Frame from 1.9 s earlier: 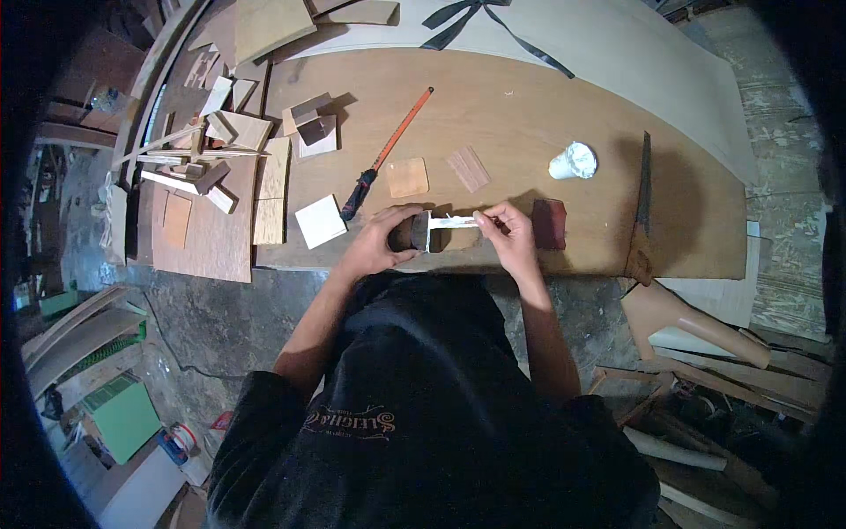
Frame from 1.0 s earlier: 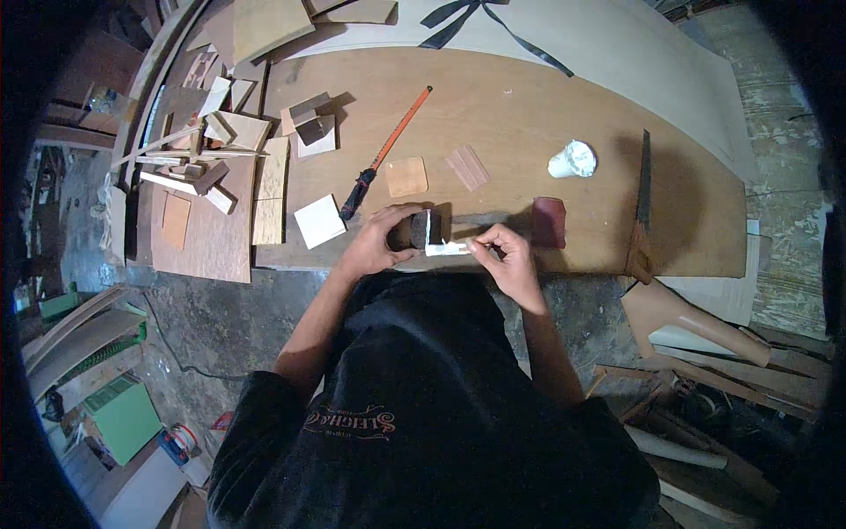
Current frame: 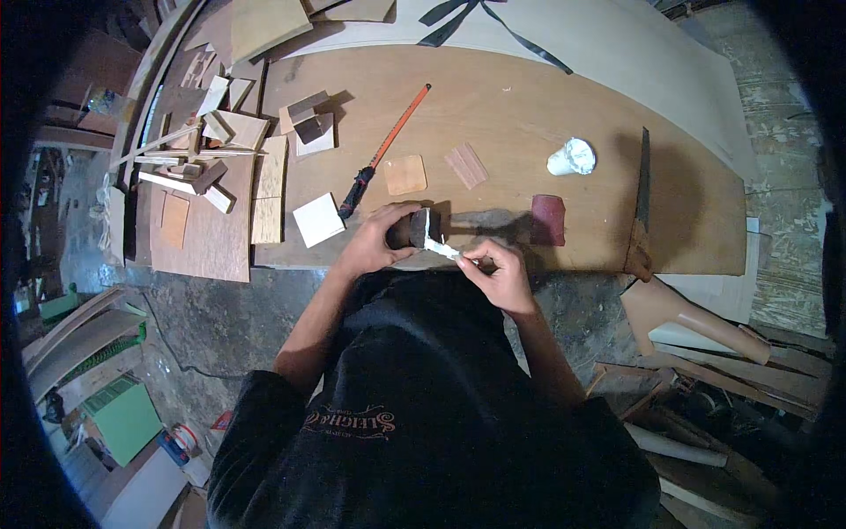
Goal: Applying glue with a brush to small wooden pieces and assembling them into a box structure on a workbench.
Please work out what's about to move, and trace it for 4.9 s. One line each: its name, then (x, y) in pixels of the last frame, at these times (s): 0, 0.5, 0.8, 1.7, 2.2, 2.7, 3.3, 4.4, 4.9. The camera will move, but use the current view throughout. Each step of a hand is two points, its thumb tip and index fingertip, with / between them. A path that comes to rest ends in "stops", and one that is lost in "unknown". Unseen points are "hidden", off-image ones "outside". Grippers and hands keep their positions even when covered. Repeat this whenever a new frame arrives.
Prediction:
glue-coated applicator stick: (447, 251) (448, 246) (447, 254) (444, 232) (592, 157) (587, 155) (520, 192) (452, 206) (450, 225)
right hand: (461, 262)/(468, 260) (460, 255)/(469, 254) (462, 259)/(471, 258) (458, 249)/(466, 245) (601, 161)/(604, 167) (591, 152)/(596, 156) (551, 198)/(553, 194) (473, 199)/(477, 199) (466, 222)/(470, 220)

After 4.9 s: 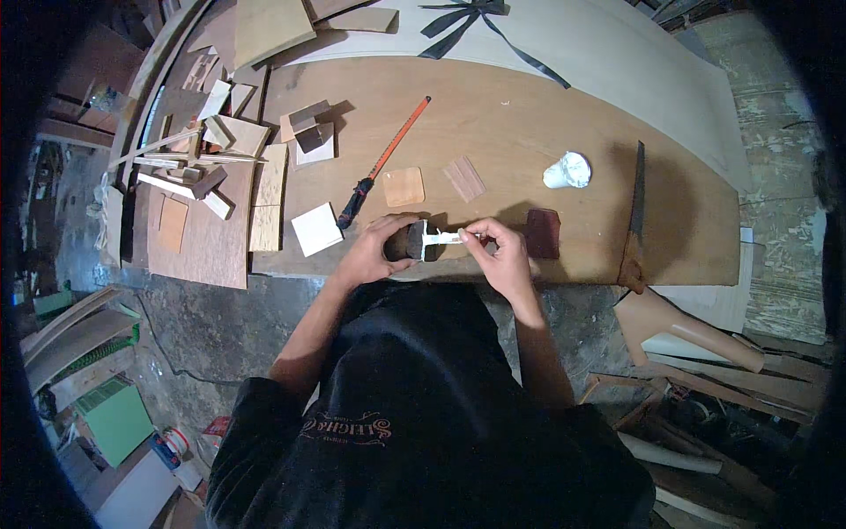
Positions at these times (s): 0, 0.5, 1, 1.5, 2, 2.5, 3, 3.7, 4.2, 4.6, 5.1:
glue-coated applicator stick: (447, 238) (444, 256) (446, 251) (594, 182) (585, 174) stops
right hand: (463, 235)/(467, 233) (457, 257)/(460, 254) (461, 243)/(465, 243) (605, 191)/(606, 191) (508, 221)/(538, 181) (427, 263)/(435, 218) stops

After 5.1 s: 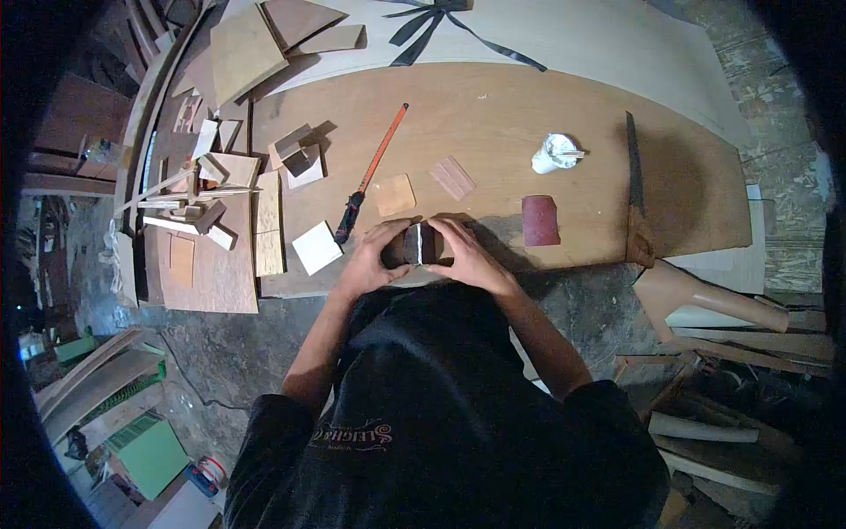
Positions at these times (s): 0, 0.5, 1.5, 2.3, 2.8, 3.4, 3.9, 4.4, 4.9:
dark angled wooden assembly: (418, 245) (418, 236) (428, 229) (413, 152) (402, 91) (400, 82) stops
left hand: (408, 269)/(408, 224) (417, 264)/(409, 215) (419, 257)/(424, 221) (406, 176)/(406, 142) (399, 112)/(395, 87) (396, 103)/(392, 77) stops
right hand: (430, 267)/(431, 220) (430, 260)/(437, 218) (440, 247)/(447, 216) (422, 179)/(424, 145) (410, 110)/(410, 85) (415, 103)/(411, 77) stops

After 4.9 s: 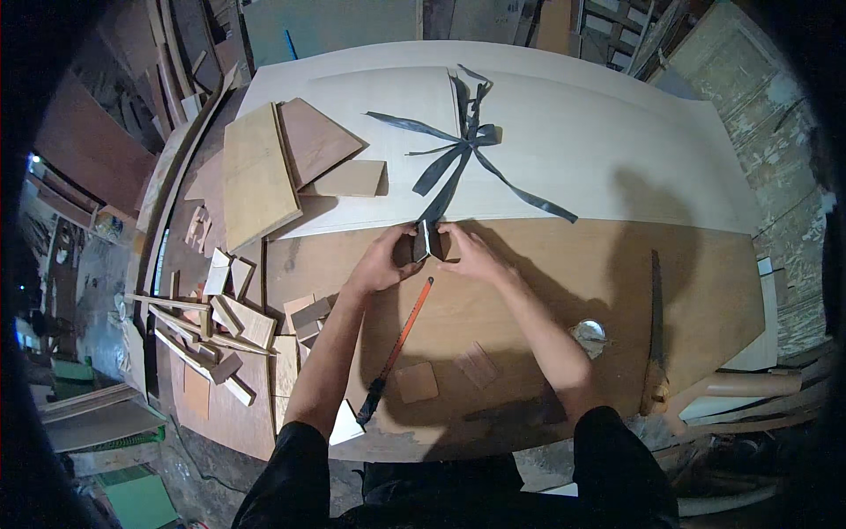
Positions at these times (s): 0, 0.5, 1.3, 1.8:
pinkish-brown striped wood square: (476, 365) (476, 365) (472, 407) (264, 417)
left hand: (418, 266)/(413, 234) (421, 340)/(415, 317) (404, 423)/(404, 416) (295, 416)/(302, 393)
right hand: (441, 269)/(441, 228) (456, 328)/(468, 296) (481, 396)/(474, 382) (319, 419)/(319, 394)

